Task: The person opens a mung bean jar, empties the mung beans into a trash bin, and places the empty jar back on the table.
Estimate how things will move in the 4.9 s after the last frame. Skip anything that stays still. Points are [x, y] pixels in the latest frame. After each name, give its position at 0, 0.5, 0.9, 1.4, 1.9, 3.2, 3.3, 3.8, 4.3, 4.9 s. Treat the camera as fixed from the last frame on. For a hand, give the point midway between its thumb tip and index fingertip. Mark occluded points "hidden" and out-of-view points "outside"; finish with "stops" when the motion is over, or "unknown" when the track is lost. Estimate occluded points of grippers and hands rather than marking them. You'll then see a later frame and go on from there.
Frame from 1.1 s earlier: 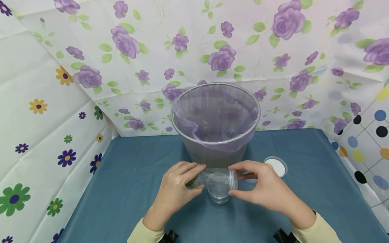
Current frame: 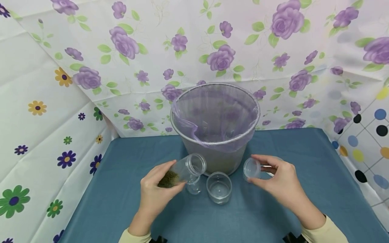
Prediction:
tall clear plastic jar: [181, 172] [172, 171] [169, 170] [169, 170] [168, 172] [167, 173] [167, 173] [164, 170] [155, 159] [145, 142]
clear plastic screw lid: [252, 169] [263, 171] [269, 182] [271, 185] [270, 187] [267, 187] stops
left hand: [179, 170] [173, 172] [170, 171] [170, 172] [169, 173] [168, 174] [167, 174] [165, 172] [156, 162] [146, 145]
right hand: [246, 167] [256, 169] [261, 178] [263, 182] [263, 184] [260, 185] [260, 182] [264, 142] [262, 106] [253, 105]

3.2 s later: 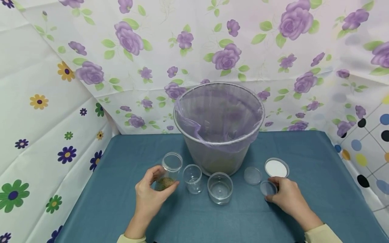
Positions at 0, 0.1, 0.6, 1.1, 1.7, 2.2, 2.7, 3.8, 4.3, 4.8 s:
tall clear plastic jar: [169, 172] [169, 172] [166, 169] [157, 158] [148, 140] [149, 126] [159, 112] [171, 105] stops
left hand: [169, 173] [169, 173] [167, 171] [159, 161] [149, 143] [150, 131] [156, 116] [166, 104] [167, 102] [169, 102]
right hand: [261, 186] [261, 184] [268, 143] [268, 107] [258, 106] [257, 109] [256, 109] [258, 111] stops

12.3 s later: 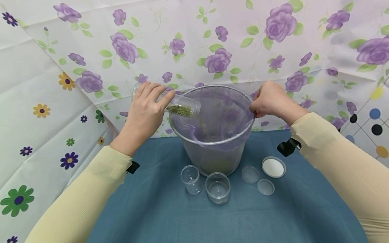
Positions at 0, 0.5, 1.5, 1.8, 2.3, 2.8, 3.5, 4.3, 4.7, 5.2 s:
tall clear plastic jar: [168, 102] [169, 102] [173, 103] [173, 103] [174, 104] [174, 104] [173, 104] [171, 105] [163, 109] [148, 132]
left hand: [167, 96] [169, 95] [172, 93] [172, 94] [174, 95] [173, 96] [171, 96] [167, 103] [158, 111] [154, 136]

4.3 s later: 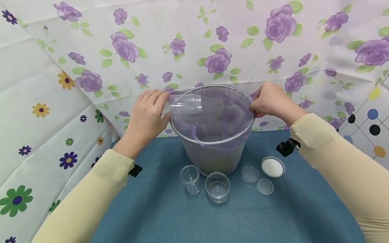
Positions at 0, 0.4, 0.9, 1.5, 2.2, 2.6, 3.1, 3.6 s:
tall clear plastic jar: [171, 105] [164, 108] [148, 132] [156, 158] [166, 158] [169, 158] stops
left hand: [168, 103] [159, 110] [154, 136] [163, 158] [172, 160] stops
right hand: [250, 111] [250, 111] [247, 110] [246, 108] [254, 125] [256, 143] [257, 154] [258, 162]

